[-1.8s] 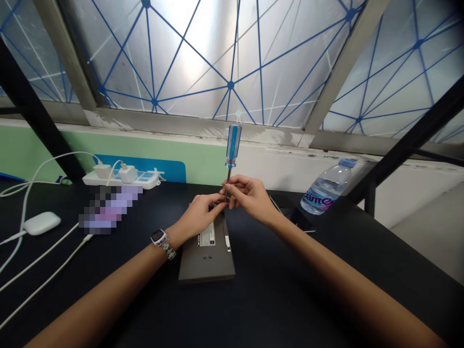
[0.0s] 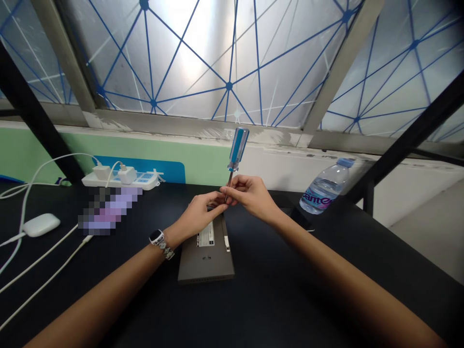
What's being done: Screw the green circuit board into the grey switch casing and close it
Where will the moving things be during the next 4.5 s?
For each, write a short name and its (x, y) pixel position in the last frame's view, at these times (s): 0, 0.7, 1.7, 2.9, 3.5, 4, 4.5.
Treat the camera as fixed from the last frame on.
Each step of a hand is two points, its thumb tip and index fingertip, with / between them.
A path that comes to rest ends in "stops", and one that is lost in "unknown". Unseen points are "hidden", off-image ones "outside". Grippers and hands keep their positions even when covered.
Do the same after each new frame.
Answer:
left hand: (229, 206)/(232, 203) (227, 204)/(228, 214) (228, 204)/(232, 207) (226, 204)/(226, 215) (227, 204)/(230, 205) (227, 205)/(229, 212) (227, 204)/(232, 203)
right hand: (220, 189)/(230, 192) (221, 187)/(216, 188) (222, 188)/(223, 193) (221, 189)/(216, 190) (221, 190)/(224, 193) (223, 190)/(220, 191) (221, 189)/(229, 192)

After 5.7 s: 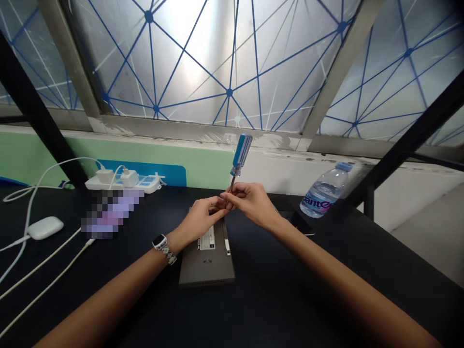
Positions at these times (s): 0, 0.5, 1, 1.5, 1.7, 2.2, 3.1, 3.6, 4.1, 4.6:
blue-handled screwdriver: (235, 175) (233, 174) (231, 173) (234, 174) (234, 172) (234, 173) (230, 175) (231, 174) (237, 171) (270, 199)
left hand: (230, 210)/(232, 210) (228, 210)/(229, 212) (227, 209)/(227, 209) (221, 213)/(223, 213) (220, 213)/(224, 214) (219, 215)/(224, 215) (228, 209)/(227, 214) (227, 210)/(231, 213) (225, 206)/(227, 205) (214, 223)/(218, 218)
right hand: (222, 195)/(225, 201) (223, 195)/(220, 198) (224, 194)/(223, 196) (228, 191)/(225, 193) (229, 190)/(224, 191) (229, 190)/(225, 191) (222, 193)/(224, 196) (224, 193)/(220, 190) (226, 189)/(226, 189) (248, 205)/(258, 203)

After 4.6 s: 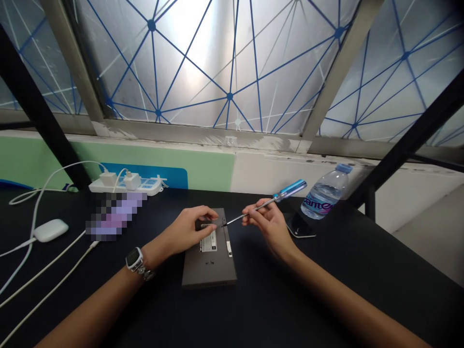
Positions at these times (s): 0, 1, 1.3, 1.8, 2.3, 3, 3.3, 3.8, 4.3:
blue-handled screwdriver: (270, 202) (269, 211) (266, 212) (265, 209) (261, 228) (254, 211) stops
grey switch casing base with green circuit board: (210, 248) (208, 247) (208, 247) (208, 247) (222, 249) (221, 247) (229, 223) (201, 249) (204, 242)
grey switch casing cover: hidden hidden hidden hidden hidden hidden (229, 184) (229, 242) (227, 236)
left hand: (215, 226)/(219, 220) (189, 213)/(191, 216) (171, 221)/(170, 225) (194, 214)/(197, 208) (211, 213)/(211, 205) (210, 216)/(202, 236) (202, 203)/(200, 223) (213, 212)/(223, 219) (218, 214)/(220, 206)
right hand: (248, 208)/(259, 206) (252, 214)/(262, 212) (249, 215)/(260, 214) (250, 211)/(257, 210) (254, 226)/(259, 228) (232, 237)/(231, 232) (243, 228)/(244, 198) (246, 244)/(246, 239) (245, 221)/(244, 230)

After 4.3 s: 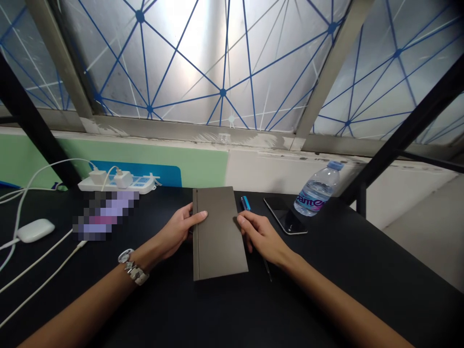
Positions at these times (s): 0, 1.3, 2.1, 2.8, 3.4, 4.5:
blue-handled screwdriver: (251, 217) (251, 217) (256, 229) (238, 186) (228, 178) (221, 180)
grey switch casing base with green circuit board: (196, 240) (216, 243) (217, 247) (217, 250) (209, 263) (210, 262)
grey switch casing cover: (219, 233) (210, 191) (204, 194) stops
left hand: (210, 211)/(213, 203) (206, 221)/(199, 203) (206, 224)/(200, 204) (214, 208)/(220, 206) (210, 213)/(218, 215) (220, 208)/(225, 209)
right hand: (237, 218)/(237, 227) (224, 196)/(218, 193) (244, 218)/(248, 210) (235, 172)/(240, 168) (226, 173)/(229, 165) (220, 178)/(217, 169)

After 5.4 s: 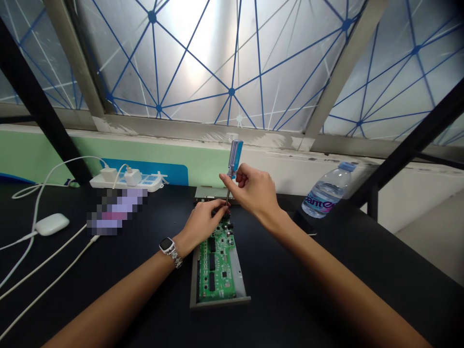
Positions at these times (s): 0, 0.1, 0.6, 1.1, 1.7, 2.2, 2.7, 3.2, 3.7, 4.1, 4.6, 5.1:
left hand: (227, 206)/(232, 207) (227, 206)/(232, 208) (228, 206)/(232, 210) (228, 205)/(237, 201) (229, 205)/(235, 204) (230, 206)/(234, 203) (230, 206)/(233, 203) (228, 207)/(235, 205) (229, 207)/(233, 204) (228, 210)/(231, 206) (218, 213)/(224, 214) (226, 208)/(232, 207)
right hand: (222, 176)/(240, 185) (222, 176)/(240, 186) (222, 176)/(230, 184) (226, 176)/(227, 181) (224, 177)/(235, 182) (225, 177)/(227, 181) (221, 190)/(232, 192) (223, 190)/(228, 193) (225, 190)/(225, 192) (222, 191)/(231, 191) (224, 190)/(228, 192) (225, 187)/(223, 188)

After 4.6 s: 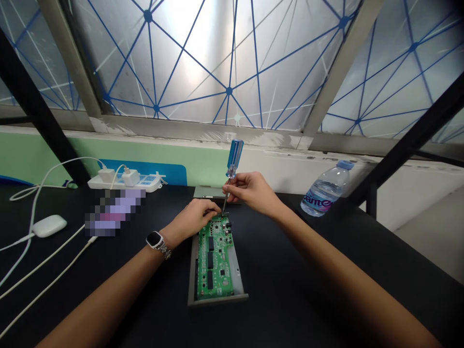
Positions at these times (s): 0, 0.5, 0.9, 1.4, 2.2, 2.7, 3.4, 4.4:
left hand: (216, 212)/(223, 214) (224, 208)/(230, 206) (226, 206)/(230, 212) (228, 206)/(231, 211) (226, 204)/(229, 207) (233, 203)/(231, 208) (226, 204)/(228, 206) (226, 205)/(228, 205)

